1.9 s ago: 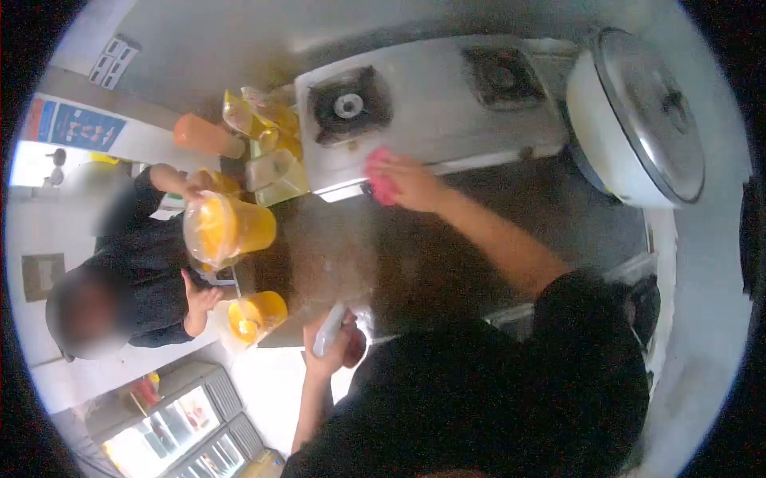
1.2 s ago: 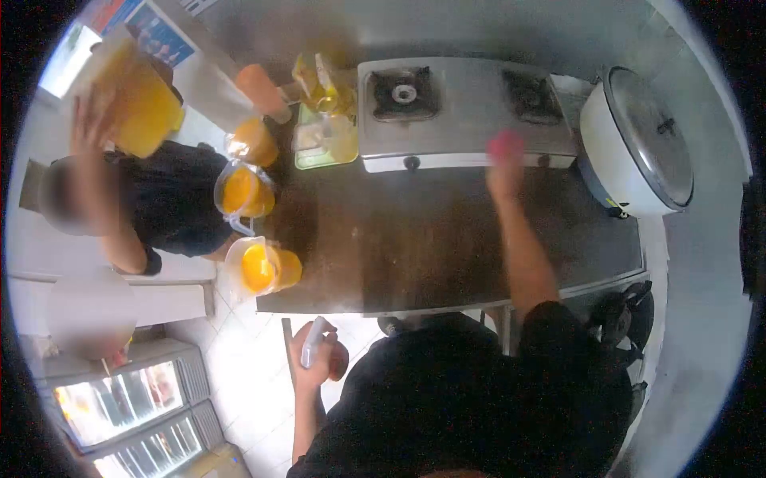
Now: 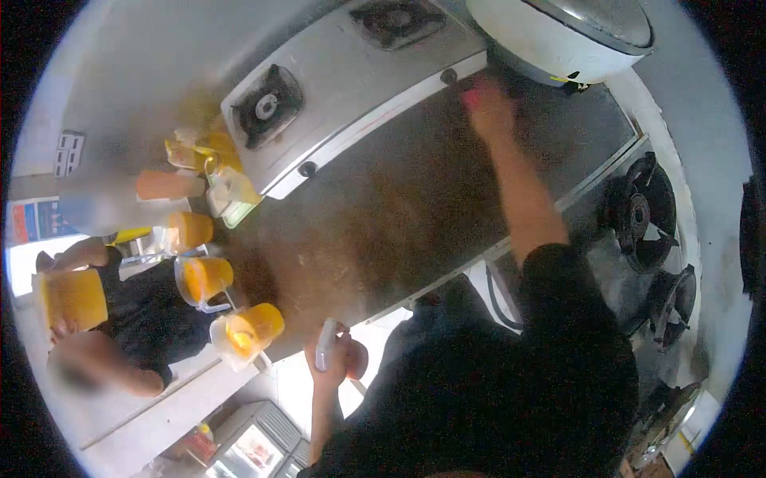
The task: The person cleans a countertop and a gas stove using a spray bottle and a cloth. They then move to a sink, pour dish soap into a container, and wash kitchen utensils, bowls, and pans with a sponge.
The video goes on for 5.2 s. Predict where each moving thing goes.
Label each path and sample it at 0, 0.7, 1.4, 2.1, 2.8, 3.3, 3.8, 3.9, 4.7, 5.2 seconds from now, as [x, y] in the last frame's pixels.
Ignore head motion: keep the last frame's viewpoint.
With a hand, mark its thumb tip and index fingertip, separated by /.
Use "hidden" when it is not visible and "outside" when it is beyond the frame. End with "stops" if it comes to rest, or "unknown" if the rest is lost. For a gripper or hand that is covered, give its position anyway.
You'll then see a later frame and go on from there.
pink cleaning cloth: [478, 96] [340, 329] [397, 298] [294, 329] [372, 376] [383, 408] [404, 409] [438, 402] [556, 335] [507, 253]
spray bottle with white trigger: [340, 353] [330, 430] [328, 466] [316, 468] [306, 473] [288, 466] [278, 455] [285, 448] [427, 338] [335, 386]
left hand: [345, 333]/[345, 329] [330, 418]/[329, 415] [321, 459]/[322, 456] [309, 460]/[309, 457] [303, 466]/[303, 465] [287, 460]/[285, 458] [279, 450]/[279, 447] [290, 445]/[290, 442] [461, 336]/[459, 322] [349, 379]/[350, 373]
right hand: [467, 99]/[478, 85] [351, 335]/[337, 326] [380, 313]/[374, 290] [291, 329]/[285, 324] [368, 374]/[369, 365] [384, 408]/[381, 397] [419, 415]/[414, 401] [452, 409]/[452, 395] [557, 338]/[569, 323] [494, 258]/[509, 239]

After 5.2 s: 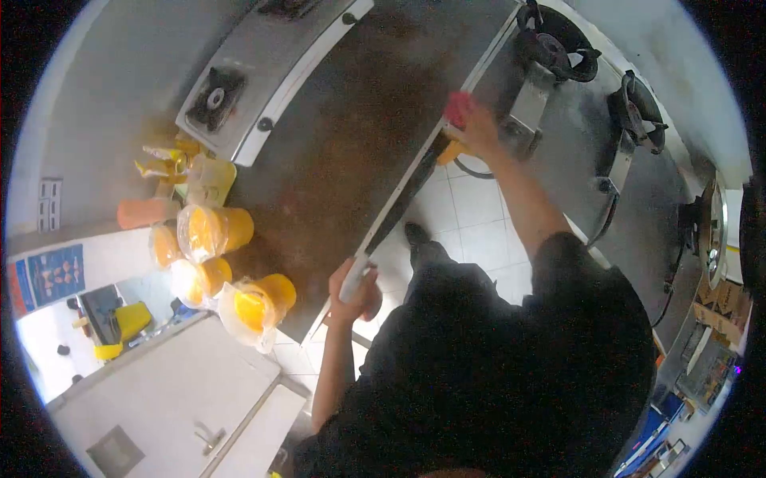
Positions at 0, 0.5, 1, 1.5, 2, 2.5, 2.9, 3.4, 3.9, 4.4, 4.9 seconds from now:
pink cleaning cloth: [458, 111] [428, 235] [317, 308] [205, 323] [175, 310] [171, 319] [178, 310] [188, 297] [200, 282] [166, 284] [145, 236]
spray bottle with white trigger: [361, 289] [330, 427] [262, 424] [220, 434] [216, 435] outside outside hidden hidden hidden hidden
left hand: [372, 271]/[371, 265] [325, 417]/[323, 412] [261, 421]/[258, 417] [213, 426]/[210, 426] [212, 429]/[211, 435] outside outside outside [241, 459]/[247, 463] [207, 388]/[210, 388] [157, 327]/[158, 328]
right hand: [451, 122]/[453, 99] [414, 297]/[401, 283] [279, 385]/[266, 371] [171, 372]/[169, 371] [151, 361]/[153, 364] [173, 385]/[176, 383] [188, 416]/[189, 411] [180, 402]/[182, 397] [170, 332]/[171, 330] [128, 318]/[132, 317] [109, 262]/[109, 257]

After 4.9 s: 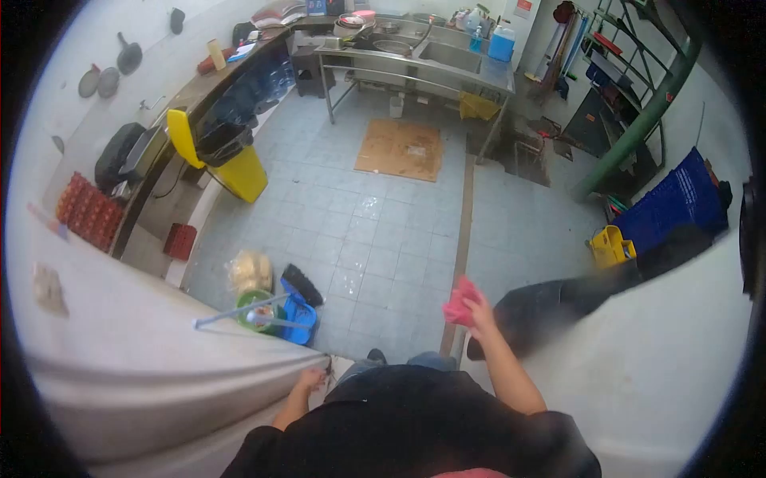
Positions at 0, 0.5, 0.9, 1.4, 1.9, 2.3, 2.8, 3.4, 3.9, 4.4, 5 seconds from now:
pink cleaning cloth: [462, 304] [494, 236] [450, 136] [467, 61] [451, 43] stops
large jug of blue dish soap: [502, 44] [502, 44] [502, 44] [502, 44] [499, 45] [500, 47] [502, 49] [503, 55] [503, 62] [496, 68] [494, 66]
white jug cap: hidden hidden [498, 28] [498, 28] [498, 28] [492, 22] [499, 26] [503, 32] [494, 34] [476, 41] [473, 39]
small translucent plastic container: hidden hidden [432, 61] [432, 61] [431, 65] [433, 68] [450, 72] stops
yellow sponge: hidden hidden hidden [429, 75] [429, 75] [429, 75] [449, 75] stops
left hand: [324, 371]/[324, 374] [346, 225]/[346, 227] [359, 190]/[359, 197] [420, 54]/[419, 56] [432, 66]/[427, 71] [426, 68]/[423, 70] [439, 68]/[437, 71] [451, 70]/[446, 69] [440, 62]/[436, 62] [436, 54]/[435, 54] [435, 35]/[434, 37]
right hand: [464, 298]/[466, 286] [504, 203]/[500, 200] [454, 96]/[454, 96] [468, 33]/[464, 34] [496, 22]/[501, 24] [491, 20]/[491, 23] [498, 27]/[498, 25] [500, 31]/[503, 31] [491, 33]/[495, 33] [475, 39]/[479, 39] [472, 38]/[475, 38]

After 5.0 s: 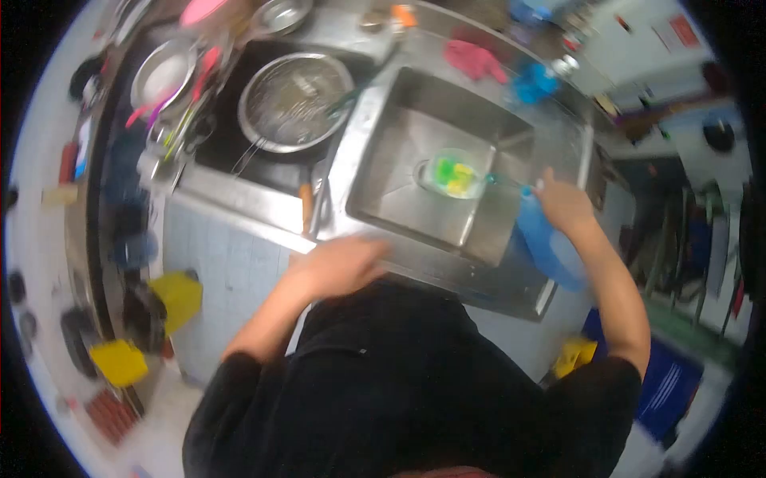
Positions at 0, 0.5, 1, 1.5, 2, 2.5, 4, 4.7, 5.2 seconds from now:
pink cleaning cloth: [475, 61] [475, 61] [475, 61] [475, 61] [475, 61] [475, 61] [475, 61] [448, 42] [493, 142]
large jug of blue dish soap: [551, 240] [543, 240] [536, 239] [554, 240] [591, 184] [596, 108] [589, 103] [545, 71] [545, 70]
white jug cap: [540, 184] [529, 181] [517, 178] [555, 185] [644, 166] [628, 83] [606, 77] [536, 26] [536, 27]
blue soap pump bottle: [540, 80] [540, 80] [540, 80] [540, 80] [540, 80] [540, 80] [534, 81] [475, 49] [479, 57]
left hand: [384, 271]/[384, 254] [436, 229]/[433, 221] [354, 205]/[346, 203] [373, 251]/[375, 245] [419, 230]/[417, 227] [436, 220]/[436, 217] [502, 87]/[500, 60] [465, 69]/[463, 42] [489, 139]/[495, 133]
right hand: [538, 190]/[551, 180] [525, 216]/[539, 202] [513, 184]/[530, 175] [552, 196]/[565, 183] [635, 163]/[646, 161] [622, 84]/[632, 84] [615, 109]/[621, 105] [583, 58]/[590, 56] [515, 137]/[497, 129]

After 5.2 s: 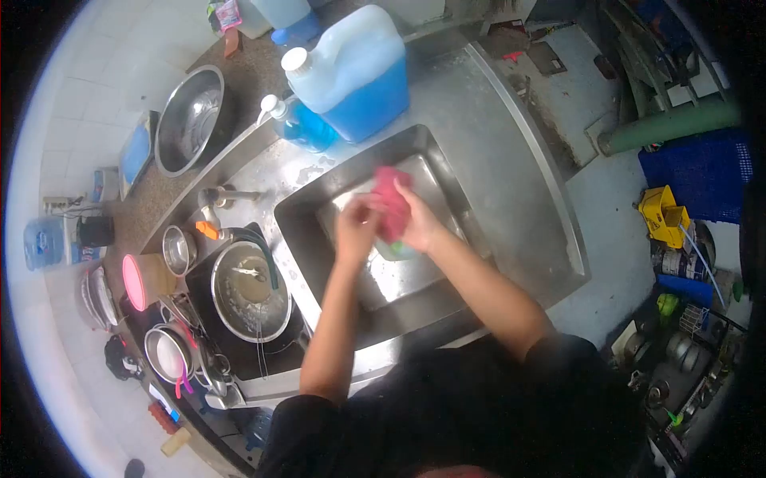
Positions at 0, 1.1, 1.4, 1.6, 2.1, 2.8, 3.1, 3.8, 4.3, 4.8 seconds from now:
pink cleaning cloth: [390, 203] [529, 189] [541, 202] [493, 101] [544, 260] [406, 228] [406, 229] [408, 236] [390, 105] [386, 97]
large jug of blue dish soap: [353, 79] [384, 67] [431, 50] [441, 49] [456, 37] stops
white jug cap: [294, 60] [320, 42] [382, 2] outside outside outside stops
left hand: [380, 213]/[379, 202] [430, 29]/[388, 12] [486, 14]/outside [502, 8]/outside [525, 62]/[513, 22] [377, 338]/[369, 334] [376, 351]/[370, 348] [376, 234]/[398, 231] [374, 229]/[375, 218] [381, 278]/[374, 270]
right hand: [399, 182]/[381, 189] [519, 209]/[536, 181] [520, 215]/[541, 178] [475, 112]/[492, 88] [522, 275]/[535, 255] [396, 245]/[394, 243] [407, 238]/[405, 235] [414, 248]/[411, 235] [396, 126]/[395, 130] [411, 234]/[412, 227]

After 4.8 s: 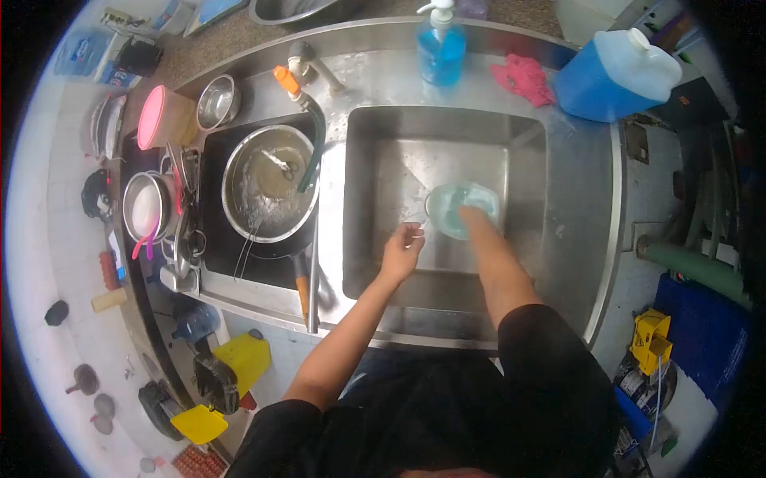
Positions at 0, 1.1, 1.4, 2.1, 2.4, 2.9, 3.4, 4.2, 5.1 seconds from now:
small translucent plastic container: [463, 209] [463, 209] [463, 209] [486, 151] stops
yellow sponge: hidden hidden hidden [485, 156] [476, 177] [455, 248] [435, 212] [408, 214] [479, 215]
metal scissors: [278, 161] [272, 159] [276, 171] [294, 230] [380, 237] [426, 260] [408, 239] [413, 242] [400, 219]
left hand: [421, 239]/[418, 227] [288, 162]/[284, 167] [294, 162]/[286, 164] [311, 234]/[310, 227] [394, 243]/[390, 237] [436, 260]/[435, 250] [424, 253]/[431, 237] [425, 254]/[432, 241] [400, 226]/[385, 211]
right hand: [457, 214]/[459, 208] [439, 218]/[449, 196] [468, 209]/[474, 206] [481, 143]/[478, 144] [475, 176]/[472, 164] [450, 254]/[447, 239] [442, 214]/[442, 198] [420, 229]/[410, 208] [478, 223]/[483, 199]

